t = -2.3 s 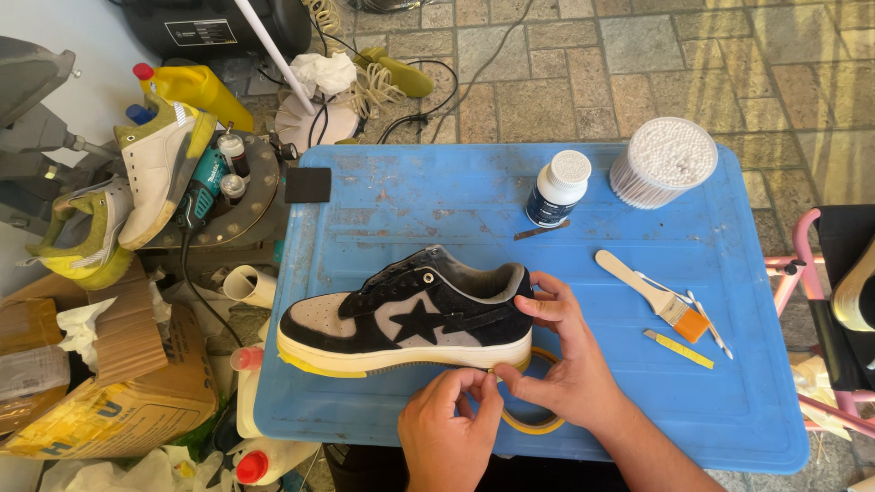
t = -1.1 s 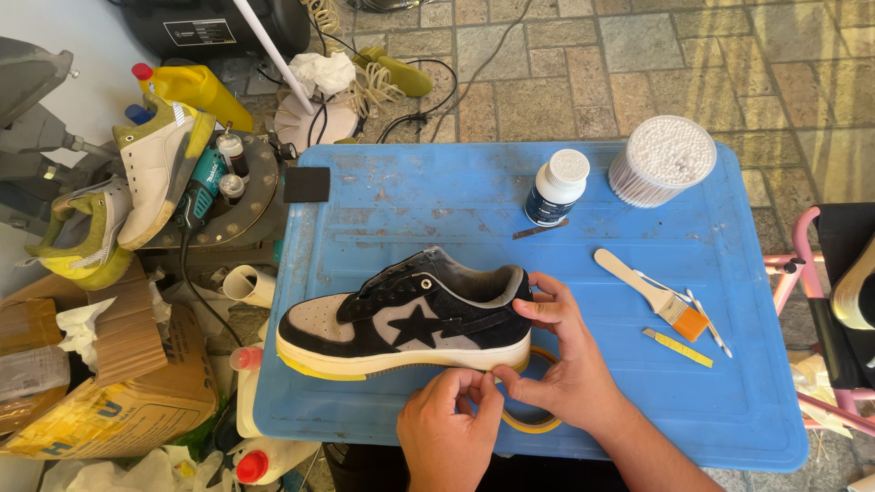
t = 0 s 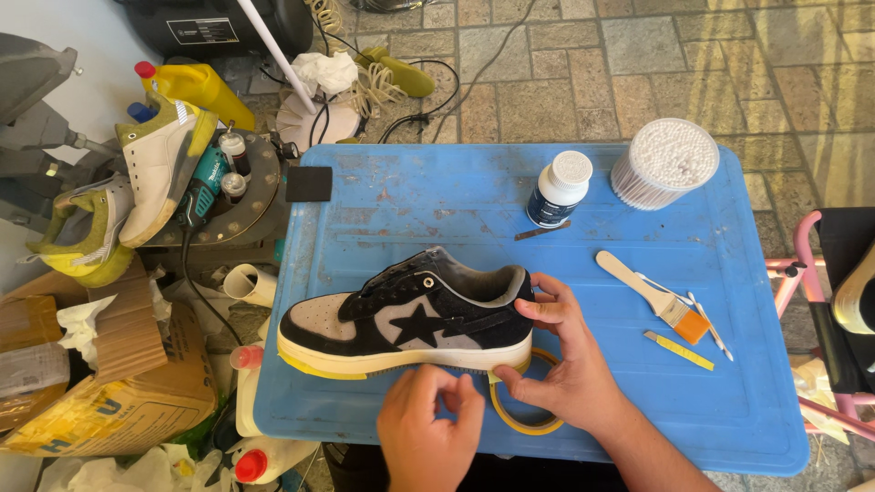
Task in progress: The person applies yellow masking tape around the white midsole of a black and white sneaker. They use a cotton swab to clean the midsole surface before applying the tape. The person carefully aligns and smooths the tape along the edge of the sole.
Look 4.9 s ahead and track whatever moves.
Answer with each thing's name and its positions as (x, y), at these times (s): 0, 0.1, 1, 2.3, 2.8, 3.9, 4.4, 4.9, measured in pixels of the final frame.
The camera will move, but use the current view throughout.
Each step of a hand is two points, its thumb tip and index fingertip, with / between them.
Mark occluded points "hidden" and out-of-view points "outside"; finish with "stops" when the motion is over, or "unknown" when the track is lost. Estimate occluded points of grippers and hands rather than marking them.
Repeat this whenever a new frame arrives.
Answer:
black and white sneaker with star: (407, 321) (409, 322) (406, 320) (404, 319) (398, 319) (401, 359) (401, 360) (390, 353)
roll of yellow masking tape: (530, 391) (530, 391) (530, 391) (530, 391) (567, 392) (609, 368) stops
left hand: (469, 379)/(452, 393) (452, 370)/(441, 366) (469, 341)/(484, 303) (472, 335)/(484, 298) (503, 358)/(475, 296) (499, 429)/(470, 397) (500, 431)/(484, 401) (482, 412)/(441, 390)
right hand: (501, 377)/(520, 303) (502, 376)/(521, 302) (500, 373)/(521, 298) (512, 376)/(529, 301) (582, 370)/(567, 323) (537, 375)/(526, 331) (521, 371)/(518, 330) (506, 371)/(499, 332)

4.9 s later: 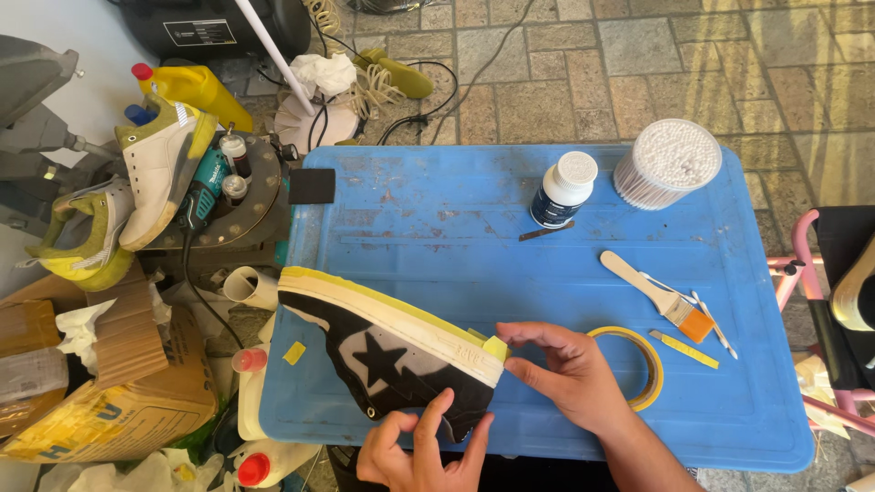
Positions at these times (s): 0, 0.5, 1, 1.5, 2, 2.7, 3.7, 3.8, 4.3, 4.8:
left hand: (487, 411)/(447, 390) (483, 407)/(446, 393) (485, 407)/(447, 392) (485, 408)/(447, 392) (485, 408)/(451, 373) stops
right hand: (512, 369)/(504, 330) (507, 360)/(499, 328) (500, 353)/(496, 327) (497, 351)/(491, 335) (484, 351)/(492, 345) (504, 345)/(500, 326) (490, 344)/(493, 342) (489, 341)/(493, 342) (497, 357)/(498, 346) (513, 350)/(515, 345)

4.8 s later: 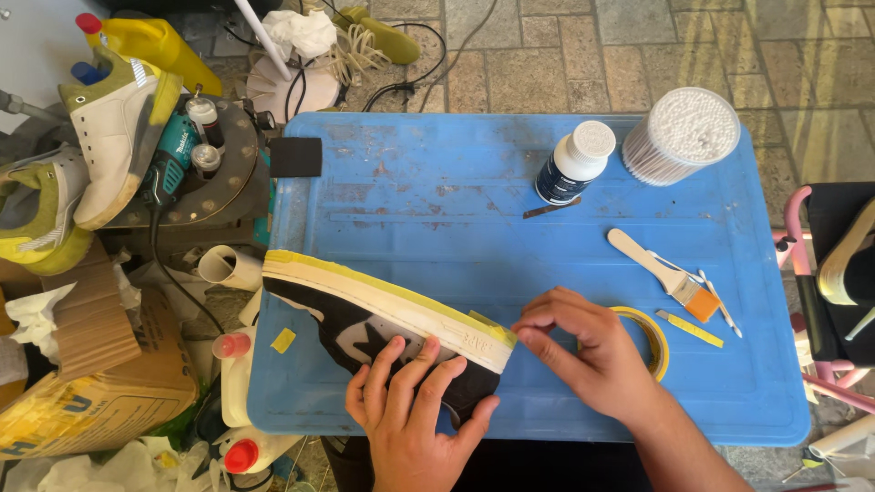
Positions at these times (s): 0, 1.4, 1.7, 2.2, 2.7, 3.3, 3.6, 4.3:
left hand: (492, 398)/(458, 362) (491, 397)/(458, 360) (488, 394)/(459, 359) (491, 397)/(460, 361) (491, 400)/(459, 363) (491, 400)/(460, 366) (492, 399)/(459, 365) (477, 445)/(465, 371)
right hand: (521, 338)/(524, 332) (503, 346)/(509, 334) (491, 337)/(502, 334) (493, 342)/(502, 336) (522, 349)/(516, 336) (525, 361)/(522, 344) (529, 355)/(519, 340) (532, 361)/(516, 338)

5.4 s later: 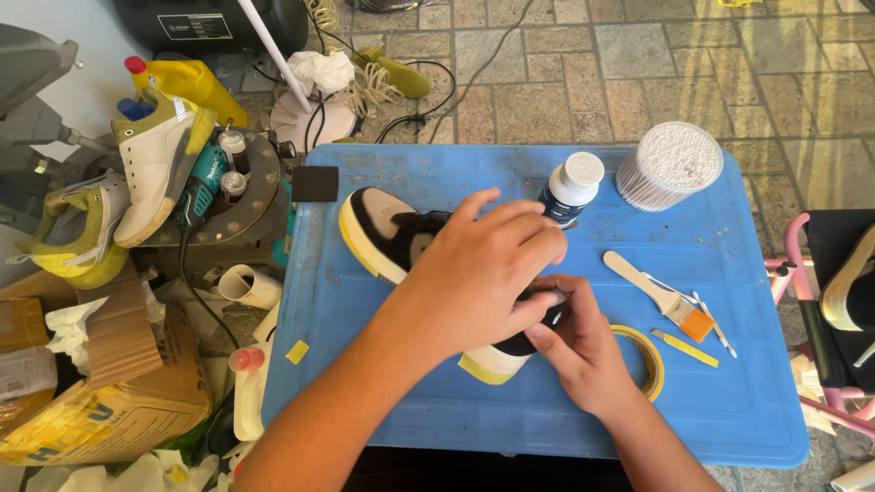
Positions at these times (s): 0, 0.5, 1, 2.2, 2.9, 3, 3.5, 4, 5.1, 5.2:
black and white sneaker with star: (440, 277) (459, 279) (456, 279) (464, 268) (467, 268) (465, 267) (470, 267) (470, 268) (432, 300) (432, 297)
left hand: (559, 300)/(558, 253) (485, 369)/(477, 352) (491, 362)/(479, 350) (521, 375)/(476, 336) (526, 372)/(475, 324) (517, 362)/(476, 324) (519, 357)/(480, 315) (507, 352)/(472, 329) (486, 351)/(498, 310) (481, 349)/(488, 318)
right hand: (532, 328)/(536, 287) (566, 309)/(549, 285) (551, 313)/(541, 288) (549, 314)/(540, 285) (535, 335)/(547, 272) (535, 333)/(546, 272) (540, 327)/(548, 269) (533, 338)/(546, 274) (533, 354)/(552, 274) (556, 363)/(579, 285)

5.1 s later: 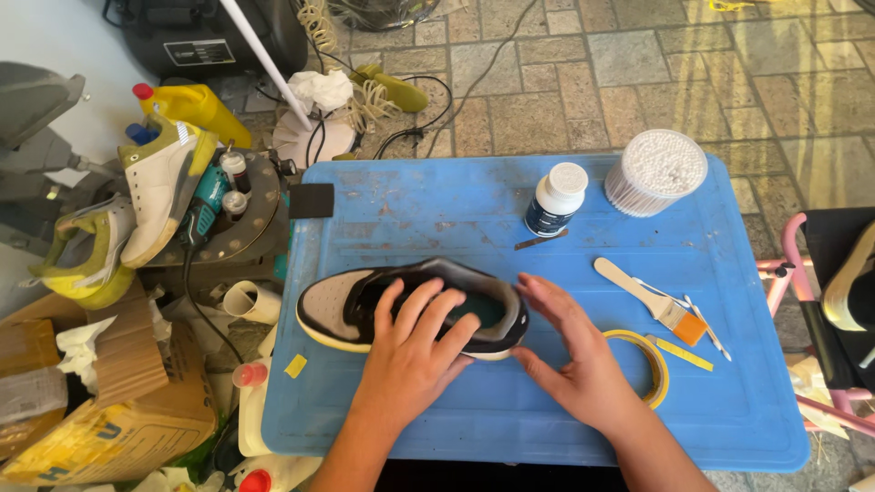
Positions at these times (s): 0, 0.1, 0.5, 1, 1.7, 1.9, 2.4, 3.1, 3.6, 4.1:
black and white sneaker with star: (410, 310) (410, 307) (405, 325) (400, 329) (407, 284) (410, 287) (410, 292) (410, 286) stops
roll of yellow masking tape: (628, 370) (628, 370) (622, 347) (675, 246) (676, 235) stops
wooden-handled brush with orange bristles: (651, 301) (651, 301) (651, 301) (651, 301) (630, 280) (630, 285) (609, 300) (536, 348) (523, 329) (530, 336)
loose white cotton swabs: (704, 325) (704, 325) (704, 325) hidden hidden hidden hidden (501, 369) hidden hidden
left hand: (467, 358)/(473, 316) (461, 355)/(465, 325) (408, 382)/(412, 377) (521, 419)/(467, 350) (412, 367)/(404, 343) (419, 366)/(409, 353) (439, 373)/(407, 347) (488, 373)/(465, 301) stops
right hand: (511, 358)/(523, 278) (535, 365)/(551, 288) (586, 376)/(566, 341) (699, 268)/(681, 251) (611, 286)/(615, 265) (609, 293)/(610, 272) (588, 307)/(593, 293) (508, 367)/(502, 334) (501, 356)/(497, 327) (504, 358)/(499, 330)

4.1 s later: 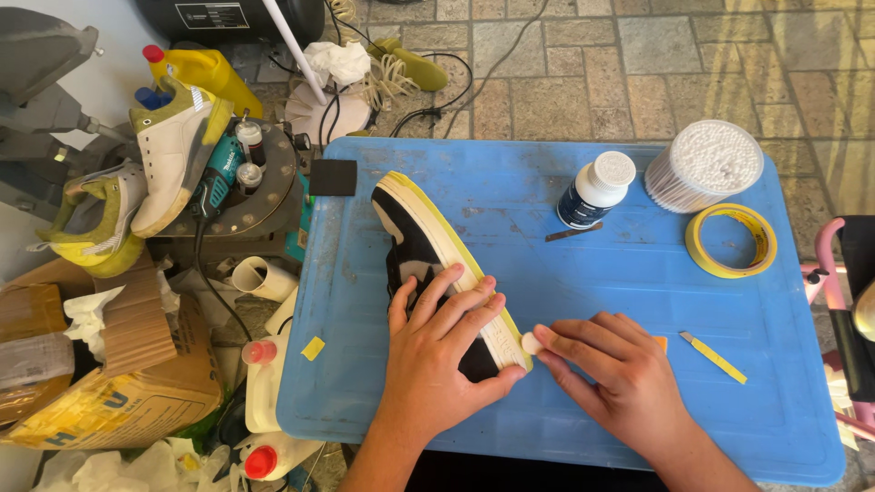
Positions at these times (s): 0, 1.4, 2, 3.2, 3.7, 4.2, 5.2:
black and white sneaker with star: (446, 276) (444, 276) (444, 280) (448, 281) (450, 281) (446, 295) (461, 262)
wooden-handled brush with orange bristles: (593, 346) (586, 342) (598, 360) (597, 344) (613, 341) (656, 342) (602, 346)
loose white cotton swabs: hidden hidden (536, 348) (537, 344) (545, 348) (584, 317) (580, 310)
left hand: (519, 374)/(501, 301) (519, 374)/(502, 303) (520, 375)/(503, 304) (509, 371)/(503, 304) (511, 371)/(504, 300) (486, 394)/(436, 379) (492, 363)/(448, 320)
right hand: (540, 361)/(538, 331) (539, 359)/(534, 331) (544, 377)/(545, 347) (543, 374)/(545, 352) (555, 376)/(559, 344) (592, 350)/(603, 302) (564, 350)/(567, 316)

